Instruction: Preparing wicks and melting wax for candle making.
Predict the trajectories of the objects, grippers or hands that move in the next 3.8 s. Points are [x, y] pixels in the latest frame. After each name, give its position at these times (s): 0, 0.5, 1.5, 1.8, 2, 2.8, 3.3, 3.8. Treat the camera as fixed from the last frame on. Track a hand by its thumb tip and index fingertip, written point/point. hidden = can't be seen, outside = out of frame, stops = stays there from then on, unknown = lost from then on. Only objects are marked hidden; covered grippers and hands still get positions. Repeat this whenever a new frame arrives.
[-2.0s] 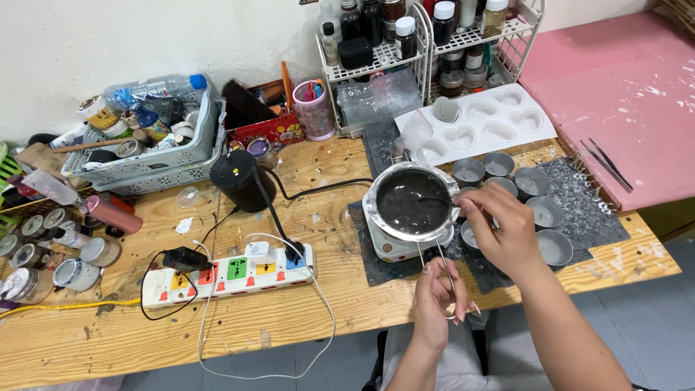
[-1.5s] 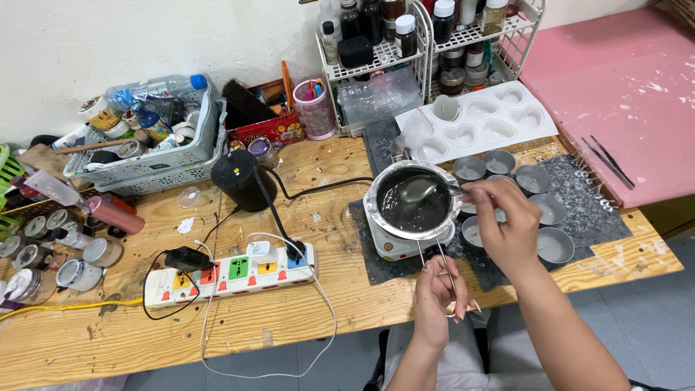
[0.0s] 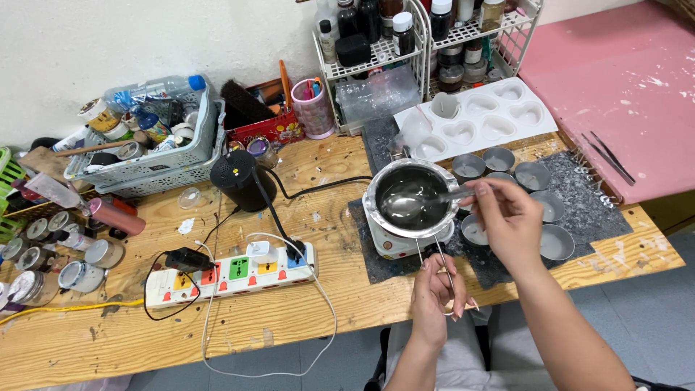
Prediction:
metal spoon: [432, 200] [444, 208] [432, 201] [429, 199] [434, 203] stops
gray wax disc: [444, 105] [444, 105] [444, 105] [444, 105] [444, 105] [442, 107] [460, 81] [534, 209]
left hand: [421, 261]/[451, 273] [420, 260]/[451, 273] [414, 261]/[445, 269] [417, 261]/[447, 269] [414, 261]/[445, 269] [405, 258]/[432, 266] [404, 264]/[434, 265] [415, 276]/[444, 250]
right hand: [478, 188]/[468, 185] [463, 200]/[456, 199] [465, 201]/[459, 196] [452, 202]/[445, 196] [459, 200]/[453, 197] [447, 113]/[451, 83] [468, 81]/[471, 81] [537, 218]/[536, 205]

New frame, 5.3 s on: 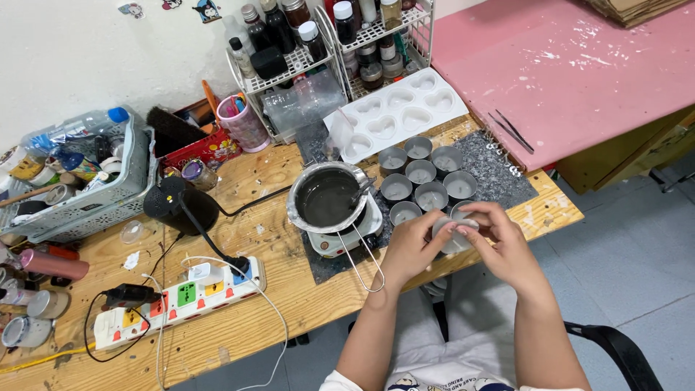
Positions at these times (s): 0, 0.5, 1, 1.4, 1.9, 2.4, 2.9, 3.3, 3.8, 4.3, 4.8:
gray wax disc: [453, 234] [461, 246] [466, 248] [459, 250] [466, 244] [467, 230] [435, 232] [434, 222] [433, 210] [432, 199] [456, 192]
broken gray wax piece: hidden hidden hidden hidden hidden [476, 198] [521, 151] [337, 190] [329, 199] hidden hidden
left hand: [451, 227]/[446, 221] [462, 240]/[459, 230] [460, 246]/[452, 242] [455, 240]/[451, 238] [461, 243]/[451, 240] [462, 234]/[453, 235] [422, 229]/[426, 239] [430, 221]/[429, 222] [428, 219]/[425, 217] [424, 198]/[427, 196] [451, 190]/[451, 188]
right hand: [464, 229]/[461, 214] [470, 226]/[457, 238] [464, 215]/[457, 228] [464, 227]/[452, 240] [464, 212]/[455, 218] [489, 176]/[479, 205] [552, 152]/[510, 166] [342, 198]/[337, 181] [341, 192]/[339, 193] [427, 159]/[422, 145] [465, 187]/[464, 184]

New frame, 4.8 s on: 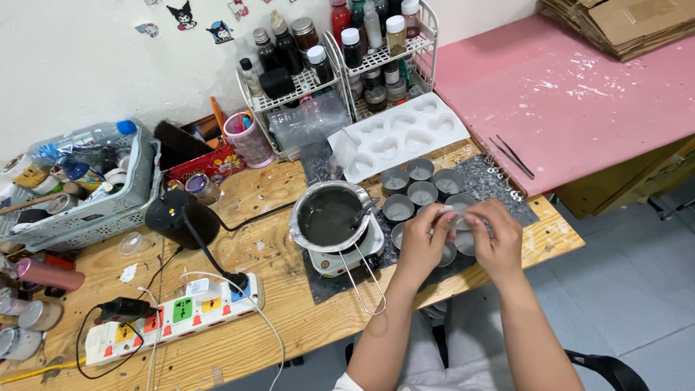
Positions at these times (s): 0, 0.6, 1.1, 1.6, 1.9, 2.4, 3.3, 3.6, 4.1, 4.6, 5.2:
gray wax disc: [459, 219] [460, 227] [466, 226] [464, 228] [465, 231] [472, 233] [470, 240] [468, 239] [476, 231] [471, 230] [469, 232]
left hand: [454, 216]/[453, 214] [457, 223]/[453, 215] [463, 234]/[459, 222] [475, 240]/[472, 217] [473, 235]/[474, 216] [471, 238]/[473, 224] [468, 231]/[472, 223] [467, 231]/[467, 222] [469, 234]/[467, 221] [464, 230]/[458, 219] [468, 232]/[455, 224]
right hand: [467, 214]/[467, 211] [472, 235]/[476, 224] [478, 235]/[499, 219] [481, 224]/[475, 235] [481, 225]/[479, 237] [478, 227]/[485, 238] [478, 226]/[485, 235] [477, 223]/[480, 229] [483, 220]/[472, 225] [496, 218]/[478, 224] [473, 229]/[474, 216]

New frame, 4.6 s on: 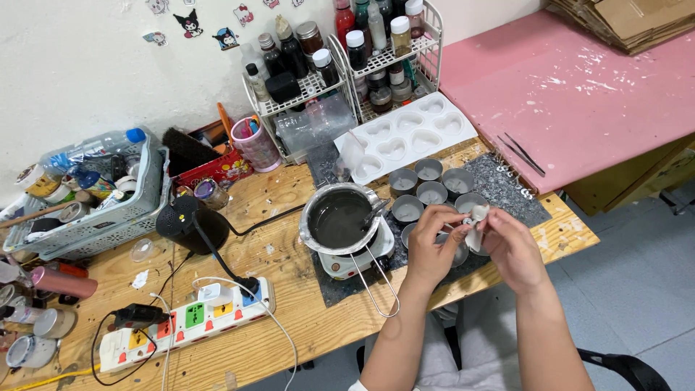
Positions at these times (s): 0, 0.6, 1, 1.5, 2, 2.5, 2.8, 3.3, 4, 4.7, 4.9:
gray wax disc: [477, 226] [475, 228] [478, 223] [476, 223] [480, 221] [484, 216] [520, 205] [358, 213] hidden hidden hidden
candle wick with metal tab: hidden hidden hidden hidden [463, 218] [466, 216] [456, 213] hidden hidden [444, 213] [451, 220]
left hand: [469, 226]/[463, 215] [474, 228]/[460, 220] [481, 235]/[467, 219] [469, 224]/[466, 228] [462, 218]/[471, 229] [464, 212]/[464, 221] [453, 211]/[457, 216] [461, 219]/[453, 204] [453, 216]/[454, 223] [441, 211]/[446, 216] [449, 216]/[451, 226]
right hand: [502, 214]/[484, 220] [479, 225]/[480, 212] [486, 218]/[475, 211] [488, 212]/[473, 216] [494, 207]/[477, 210] [500, 203]/[483, 209] [534, 196]/[513, 201] [359, 214]/[359, 203] [363, 209]/[353, 202] [459, 204]/[464, 198] [460, 227]/[463, 228]

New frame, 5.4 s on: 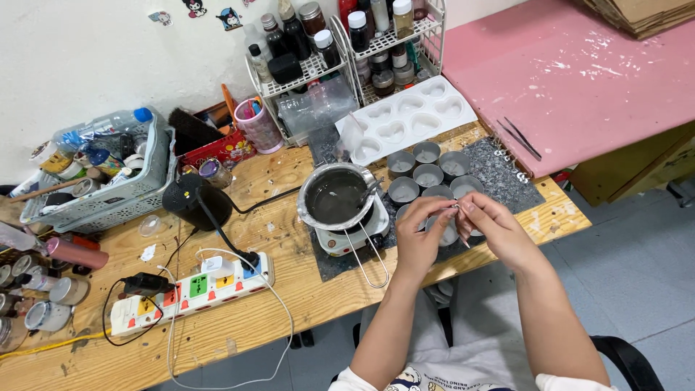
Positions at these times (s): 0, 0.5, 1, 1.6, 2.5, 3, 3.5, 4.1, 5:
candle wick with metal tab: [455, 206] [455, 204] [452, 210] [453, 217] [457, 214] hidden hidden [489, 236] [521, 160]
left hand: [452, 212]/[452, 201] [451, 211]/[451, 202] [449, 216]/[450, 205] [451, 221]/[449, 213] [457, 223]/[447, 215] [410, 211]/[405, 207] [371, 202]/[366, 184] [481, 236]/[479, 225] [366, 243]/[398, 237]
right hand: [468, 205]/[463, 221] [464, 211]/[458, 218] [457, 212]/[453, 221] [460, 217]/[454, 226] [467, 215]/[460, 225] [530, 192]/[522, 203] [500, 203]/[497, 195] [500, 239]/[502, 230] [526, 170]/[532, 165]

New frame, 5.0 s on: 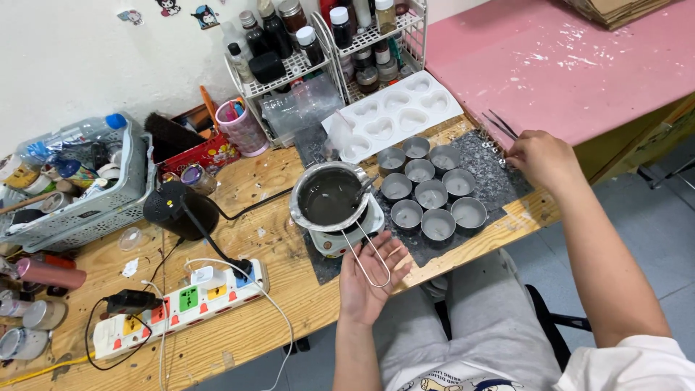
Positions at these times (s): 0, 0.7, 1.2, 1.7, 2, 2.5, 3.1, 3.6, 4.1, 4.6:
metal spoon: [362, 190] [349, 197] [327, 191] [343, 189] [343, 190] [332, 189] [346, 188] [351, 194] [346, 187] [346, 193]
left hand: [357, 244]/[389, 235] [371, 252]/[384, 255] [388, 251]/[399, 252] stops
right hand: [508, 163]/[514, 158] [364, 181]/[358, 175] [359, 184]/[352, 178] [370, 179]/[364, 180] [385, 164]/[374, 170] [375, 195]/[365, 185] [389, 163]/[380, 170] [378, 179]/[373, 182] [388, 168]/[379, 171] [376, 207]/[368, 198]

